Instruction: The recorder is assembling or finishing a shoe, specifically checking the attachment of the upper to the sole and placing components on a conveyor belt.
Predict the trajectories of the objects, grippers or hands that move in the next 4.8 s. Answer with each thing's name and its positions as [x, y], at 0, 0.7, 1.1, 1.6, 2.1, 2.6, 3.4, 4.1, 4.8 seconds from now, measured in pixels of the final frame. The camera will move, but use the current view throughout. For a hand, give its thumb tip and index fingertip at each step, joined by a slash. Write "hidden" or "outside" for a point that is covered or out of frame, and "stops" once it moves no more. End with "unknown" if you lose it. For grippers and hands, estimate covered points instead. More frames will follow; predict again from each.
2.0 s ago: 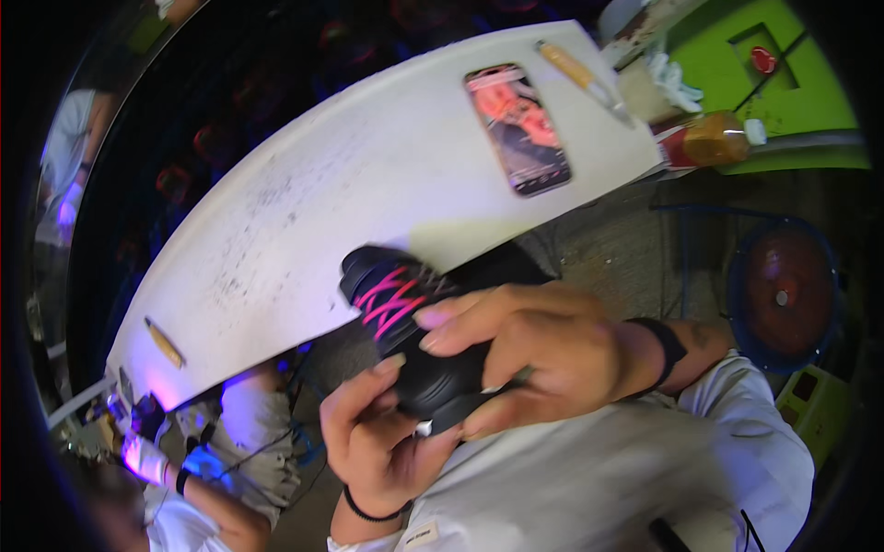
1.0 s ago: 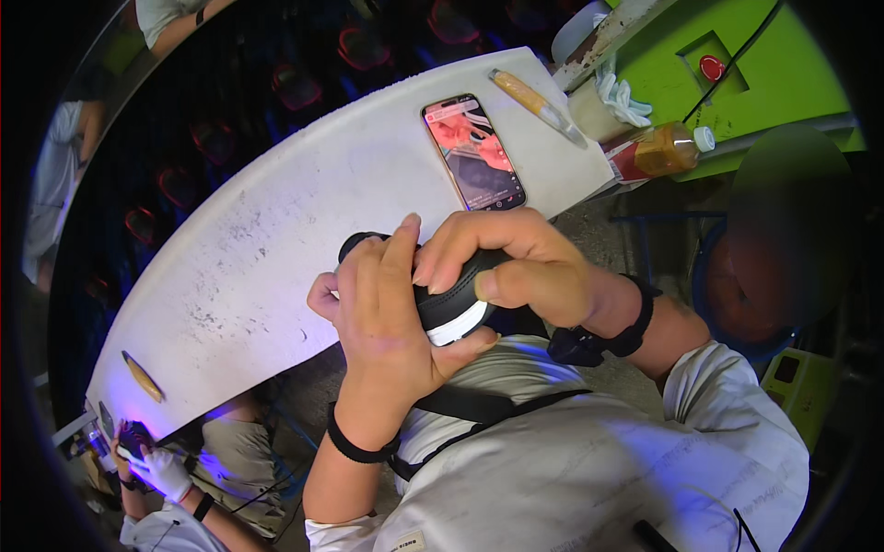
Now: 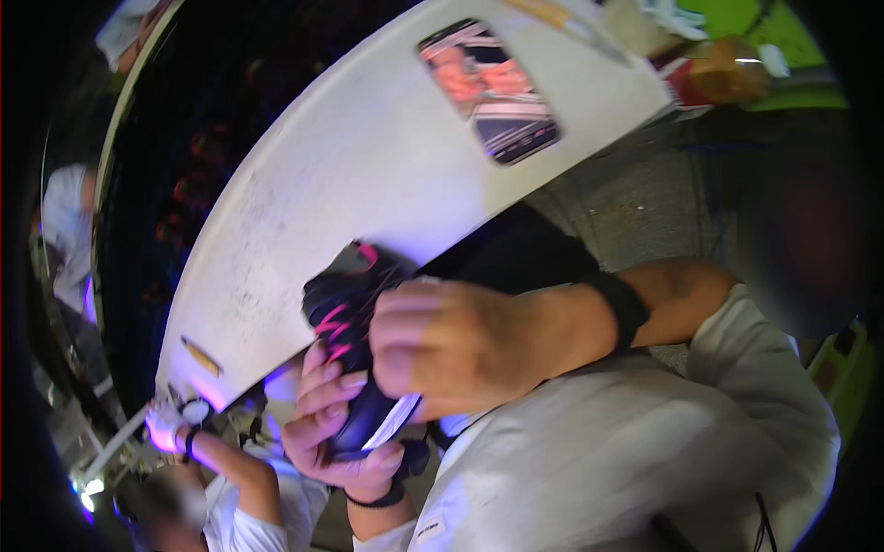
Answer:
black shoe upper with pink laces: [356, 345] [330, 333] [327, 344] [297, 295] [249, 347] [260, 337] [275, 254] [318, 348] [319, 338]
white shoe sole: [391, 422] [352, 399] [350, 391] [339, 319] [256, 325] [248, 252] [244, 199] [345, 370] [345, 355]
left hand: [402, 468]/[326, 406] [394, 425]/[304, 374] [373, 416]/[301, 385] [299, 388]/[275, 309] [305, 331]/[246, 283] [283, 365]/[243, 308] [308, 249]/[253, 233] [344, 399]/[287, 367] [313, 381]/[280, 362]
right hand: [417, 418]/[393, 380] [392, 372]/[377, 355] [381, 364]/[370, 335] [313, 292]/[334, 189] [286, 408]/[192, 298] [243, 315]/[220, 274] [150, 165]/[177, 137] [384, 344]/[348, 290] [378, 349]/[370, 312]

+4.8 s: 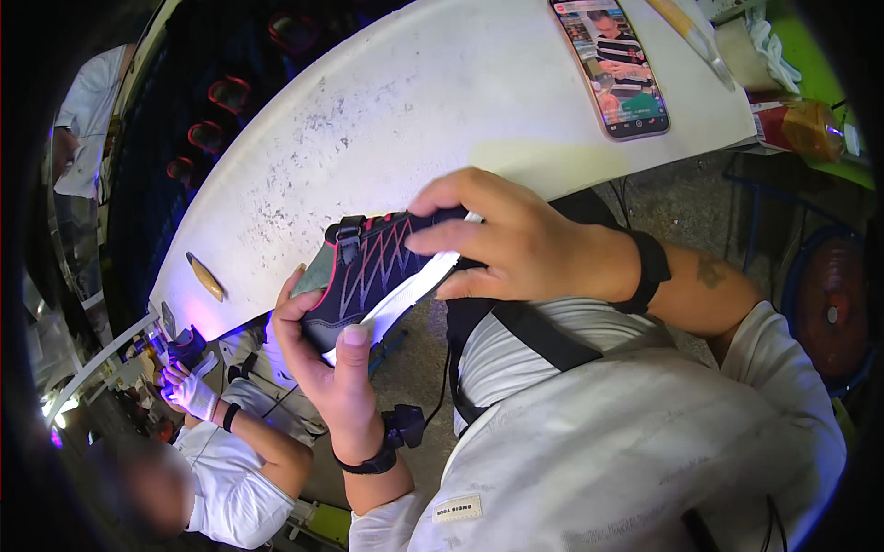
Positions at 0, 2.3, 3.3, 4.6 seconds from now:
black shoe upper with pink laces: hidden [233, 186] [410, 244] [501, 278]
white shoe sole: hidden hidden [519, 266] [496, 384]
left hand: [358, 323]/[314, 295] [216, 229]/[198, 200] [401, 226]/[367, 178] [538, 372]/[473, 370]

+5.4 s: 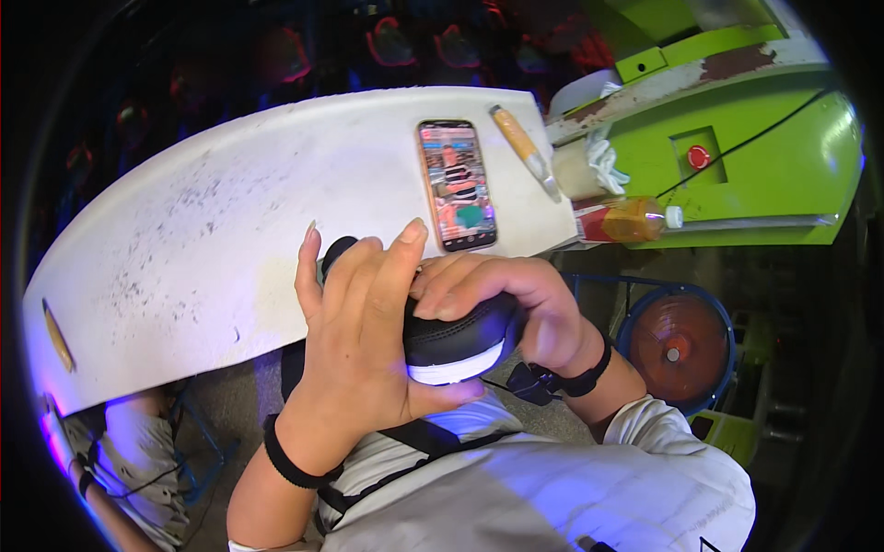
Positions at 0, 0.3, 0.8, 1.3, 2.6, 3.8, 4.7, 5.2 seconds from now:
black shoe upper with pink laces: [428, 315] [442, 301] [314, 371] [336, 369] [282, 356] [162, 345] [178, 381] [254, 274]
white shoe sole: [456, 367] [474, 338] [345, 440] [369, 471] [301, 432] [186, 320] [221, 348] [274, 223]
left hand: [483, 389]/[415, 228] [501, 369]/[431, 210] [318, 516]/[221, 407] [390, 510]/[279, 436] [320, 448]/[251, 416] [211, 350]/[149, 272] [198, 383]/[143, 309] [300, 302]/[220, 227]
right hand: [550, 343]/[444, 318] [520, 291]/[452, 294] [403, 512]/[336, 437] [379, 465]/[395, 432] [330, 410]/[339, 369] [205, 410]/[153, 299] [178, 417]/[112, 311] [218, 150]/[184, 103]

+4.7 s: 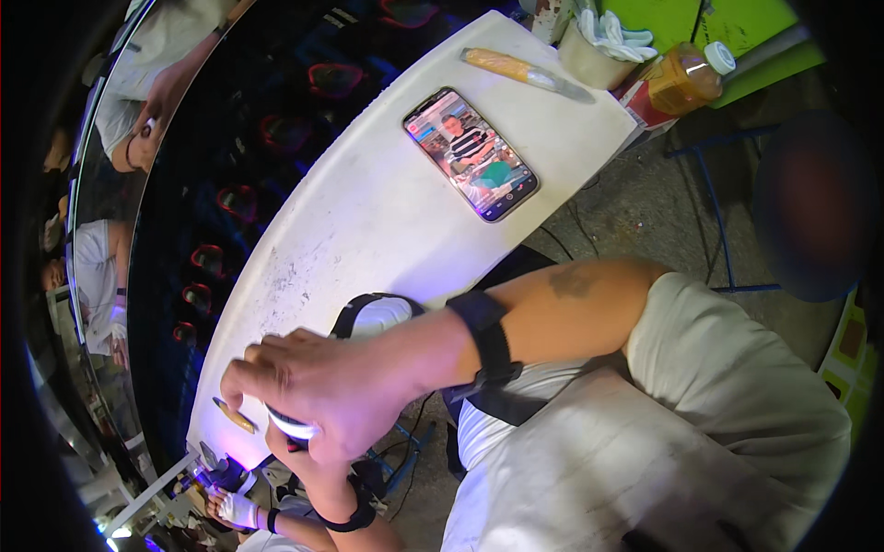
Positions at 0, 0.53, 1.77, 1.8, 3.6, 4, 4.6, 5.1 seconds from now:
black shoe upper with pink laces: [311, 414] [304, 347] [349, 373] [350, 374] hidden hidden hidden hidden
white shoe sole: [325, 386] [284, 326] [381, 392] [383, 391] hidden hidden hidden hidden
black shoe upper with pink laces: hidden hidden hidden hidden [198, 340] [290, 344] [318, 298] [330, 372]
white shoe sole: hidden hidden hidden hidden hidden hidden [395, 327] [378, 401]
left hand: [332, 408]/[281, 376] [346, 347]/[291, 313] [350, 419]/[321, 394] [351, 420]/[322, 395] [192, 327]/[193, 319] [267, 375]/[256, 347] [321, 314]/[277, 312] [313, 360]/[307, 315]
right hand: [308, 438]/[244, 398] [217, 340]/[207, 291] [414, 376]/[401, 348] [414, 377]/[401, 345] [70, 229]/[57, 210] unknown

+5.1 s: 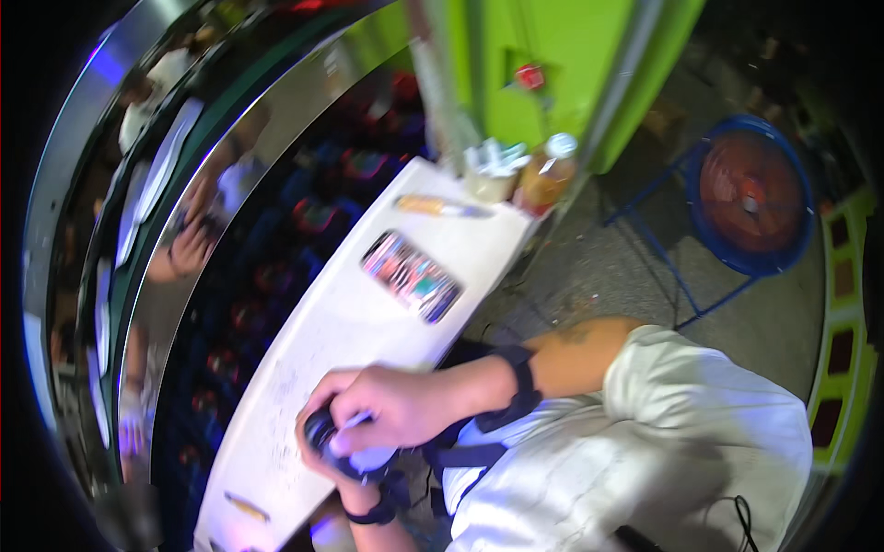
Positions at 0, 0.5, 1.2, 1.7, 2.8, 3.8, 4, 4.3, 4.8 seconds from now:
black shoe upper with pink laces: [329, 435] [345, 426] [372, 433] [379, 420] [344, 451] [356, 447] [355, 443] [350, 449] [333, 439]
white shoe sole: [362, 442] [379, 420] [400, 482] [410, 459] [365, 474] [380, 469] [383, 479] [372, 478] [356, 456]
left hand: [315, 432]/[308, 404] [375, 464]/[360, 463] [429, 465]/[395, 483] [430, 446]/[398, 470] [360, 507]/[326, 483] [402, 486]/[346, 476] [406, 482]/[347, 469] [383, 486]/[343, 480] [342, 474]/[314, 450]
right hand: [342, 452]/[360, 437] [363, 455]/[376, 426] [415, 471]/[422, 433] [410, 441]/[394, 405] [389, 498]/[360, 459] [402, 468]/[389, 434] [410, 469]/[395, 453] [388, 461]/[376, 442] [352, 427]/[336, 398]

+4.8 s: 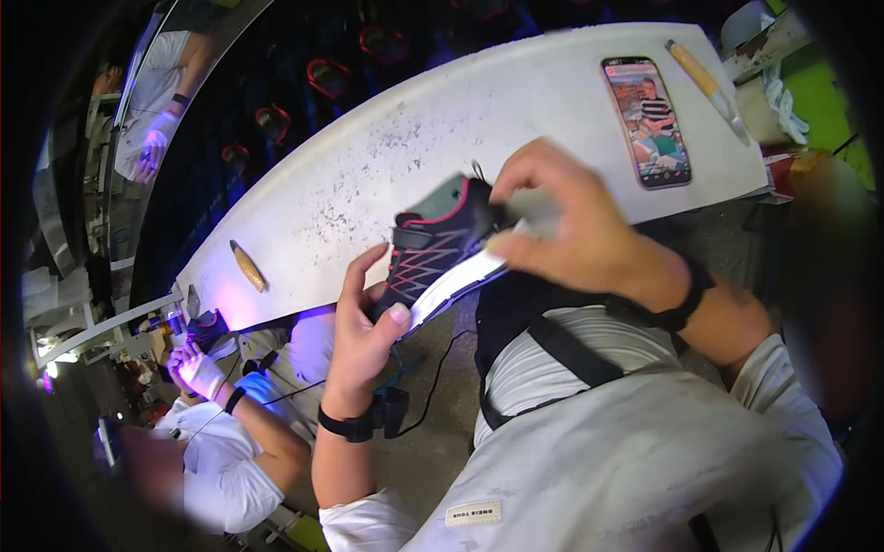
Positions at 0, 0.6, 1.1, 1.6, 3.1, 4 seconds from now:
black shoe upper with pink laces: [435, 246] [400, 184] [415, 207] [474, 182] [445, 277] [459, 276]
white shoe sole: [453, 286] [446, 151] [491, 143] [465, 110] [469, 309] [475, 320]
left hand: [415, 300]/[383, 239] [469, 234]/[418, 168] [422, 247]/[387, 186] [504, 213]/[433, 161] [469, 341]/[397, 280] [480, 346]/[408, 291]
right hand: [487, 249]/[489, 195] [438, 236]/[375, 134] [459, 155]/[438, 72] [473, 146]/[414, 80] [514, 288]/[522, 264] [511, 279]/[477, 218]

